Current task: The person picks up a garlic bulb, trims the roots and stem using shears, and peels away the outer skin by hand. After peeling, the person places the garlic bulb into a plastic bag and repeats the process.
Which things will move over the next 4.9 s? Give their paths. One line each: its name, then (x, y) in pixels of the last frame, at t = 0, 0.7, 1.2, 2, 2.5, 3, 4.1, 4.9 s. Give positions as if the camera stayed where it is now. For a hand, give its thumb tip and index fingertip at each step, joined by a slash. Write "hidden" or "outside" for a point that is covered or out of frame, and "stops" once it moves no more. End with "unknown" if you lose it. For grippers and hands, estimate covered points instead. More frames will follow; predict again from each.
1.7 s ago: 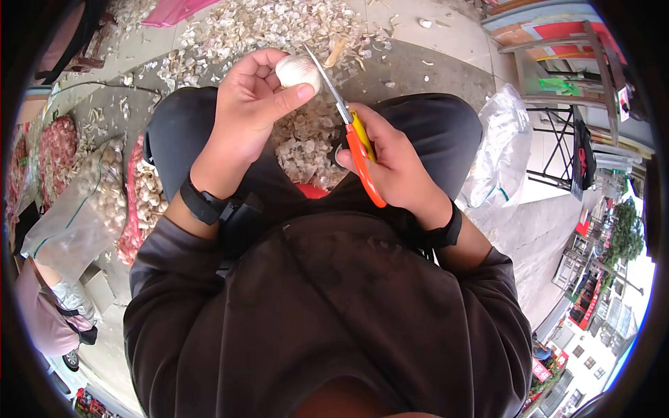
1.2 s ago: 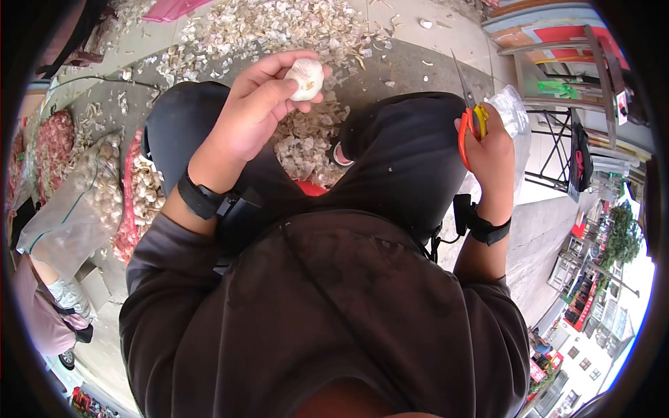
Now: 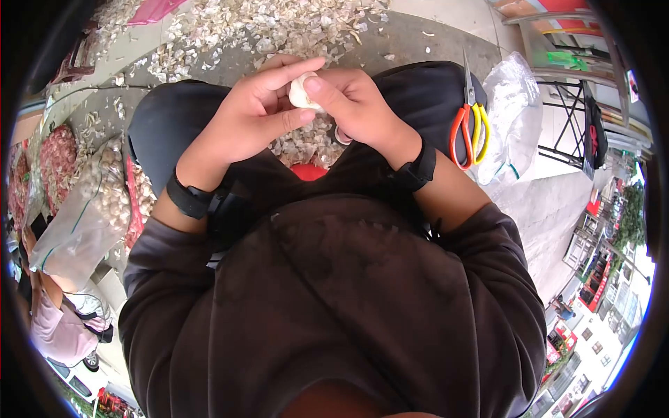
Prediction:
white garlic bulb: (306, 91) (323, 55) (339, 53) (307, 49) (335, 53) (336, 56) (314, 53) (311, 62)
left hand: (312, 113)/(326, 60) (327, 55)/(332, 41) (338, 34)/(353, 40) (282, 15)/(308, 14) (318, 39)/(334, 56) (312, 43)/(327, 60) (316, 47)/(323, 46) (319, 48)/(321, 57)
right hand: (304, 86)/(303, 107) (343, 43)/(317, 83) (354, 44)/(316, 77) (320, 48)/(300, 52) (333, 55)/(325, 58) (369, 37)/(328, 41) (315, 63)/(321, 43) (314, 76)/(319, 54)

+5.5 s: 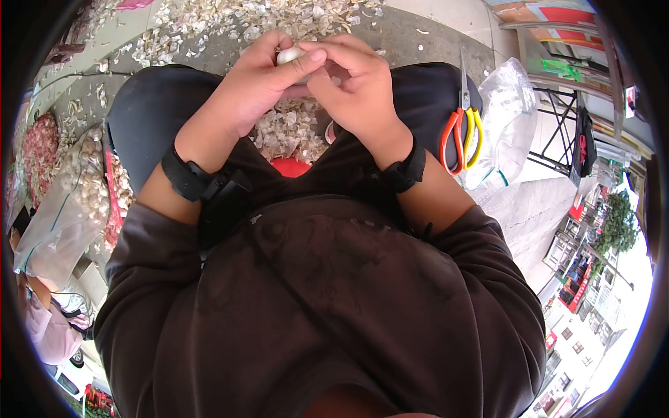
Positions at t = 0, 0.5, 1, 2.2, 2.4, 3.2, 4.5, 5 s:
left hand: (319, 51)/(299, 57) (307, 51)/(312, 51) (287, 37)/(294, 41) (284, 45)/(301, 44) (286, 49)/(298, 45) (294, 45)/(302, 60) (297, 41)/(307, 55) (298, 42)/(308, 59)
right hand: (308, 73)/(306, 51) (319, 63)/(316, 59) (298, 72)/(302, 46) (300, 78)/(296, 54) (299, 80)/(296, 60) (308, 73)/(308, 62) (300, 87)/(294, 56) (302, 87)/(294, 61)

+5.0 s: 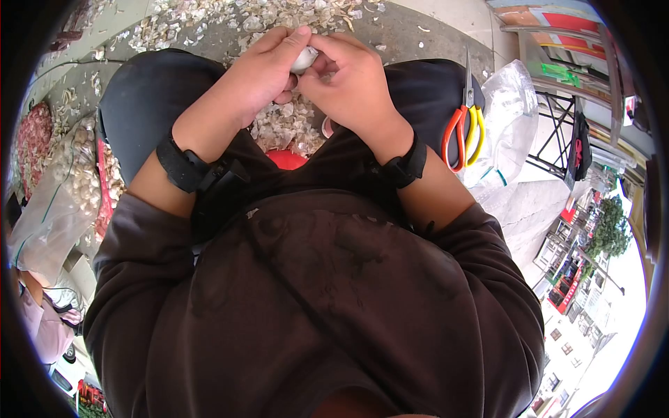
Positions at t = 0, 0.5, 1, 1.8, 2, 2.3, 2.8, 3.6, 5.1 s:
white garlic bulb: (302, 60) (294, 61) (293, 64) (293, 63) (297, 68) (297, 66) (296, 54) (305, 40) hidden
left hand: (307, 29)/(314, 47) (300, 35)/(304, 47) (305, 34)/(310, 48) (301, 30)/(310, 40) (308, 32)/(313, 42) (305, 28)/(312, 36) (302, 25)/(309, 23) (312, 55)/(317, 24) (73, 55)/(80, 37)
right hand: (308, 75)/(301, 48) (313, 62)/(308, 45) (307, 57)/(308, 44) (307, 61)/(310, 51) (312, 65)/(318, 62) (310, 66)/(316, 59) (324, 63)/(330, 55) (327, 58)/(334, 50) (474, 155)/(470, 155)

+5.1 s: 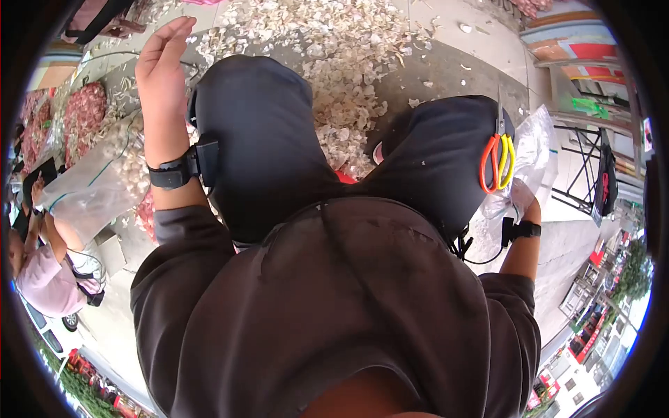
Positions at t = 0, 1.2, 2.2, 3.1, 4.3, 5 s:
shears with orange and yellow handles: (500, 136) (494, 144) (481, 141) (404, 110) (503, 128) (510, 131)
purple-tinged garlic bulb: hidden hidden (137, 92) (345, 55) (364, 84) (361, 86)
left hand: (181, 35)/(187, 22) (246, 216)/(243, 220) (145, 91)/(135, 77) (320, 44)/(357, 30) (372, 97)/(381, 65) (382, 92)/(381, 72)
right hand: (507, 185)/(503, 186) (487, 170)/(491, 151) (474, 168)/(482, 143) (390, 151)/(419, 113) (496, 144)/(513, 132) (379, 94)/(369, 78)

